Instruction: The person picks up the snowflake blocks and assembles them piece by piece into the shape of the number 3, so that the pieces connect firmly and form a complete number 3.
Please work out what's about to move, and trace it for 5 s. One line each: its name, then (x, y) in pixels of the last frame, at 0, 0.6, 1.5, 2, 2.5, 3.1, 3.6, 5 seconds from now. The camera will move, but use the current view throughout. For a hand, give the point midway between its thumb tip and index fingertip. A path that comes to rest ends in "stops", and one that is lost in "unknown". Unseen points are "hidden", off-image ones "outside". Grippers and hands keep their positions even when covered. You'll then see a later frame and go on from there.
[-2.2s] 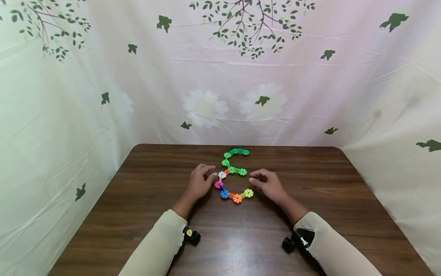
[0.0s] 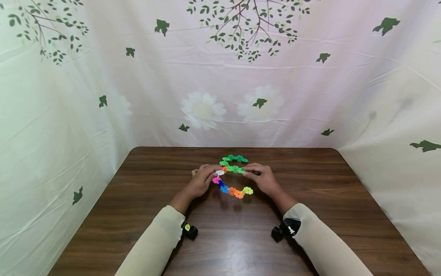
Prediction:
left hand: (223, 172) (224, 164) (229, 162) (236, 169) (235, 167) (235, 167) (235, 166) (227, 169)
right hand: (246, 173) (251, 167) (250, 164) (250, 162) (250, 163) (247, 168) (239, 171) (246, 164)

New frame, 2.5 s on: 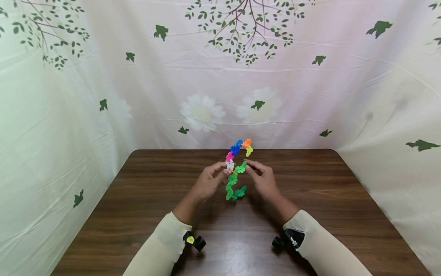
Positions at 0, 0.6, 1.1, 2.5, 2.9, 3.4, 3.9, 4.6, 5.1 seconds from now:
left hand: (234, 169) (234, 168) (234, 167) (226, 171) (223, 168) (226, 167) (228, 170) (229, 174) (230, 178)
right hand: (249, 164) (245, 169) (238, 173) (245, 166) (247, 165) (248, 165) (249, 168) (250, 172) (251, 175)

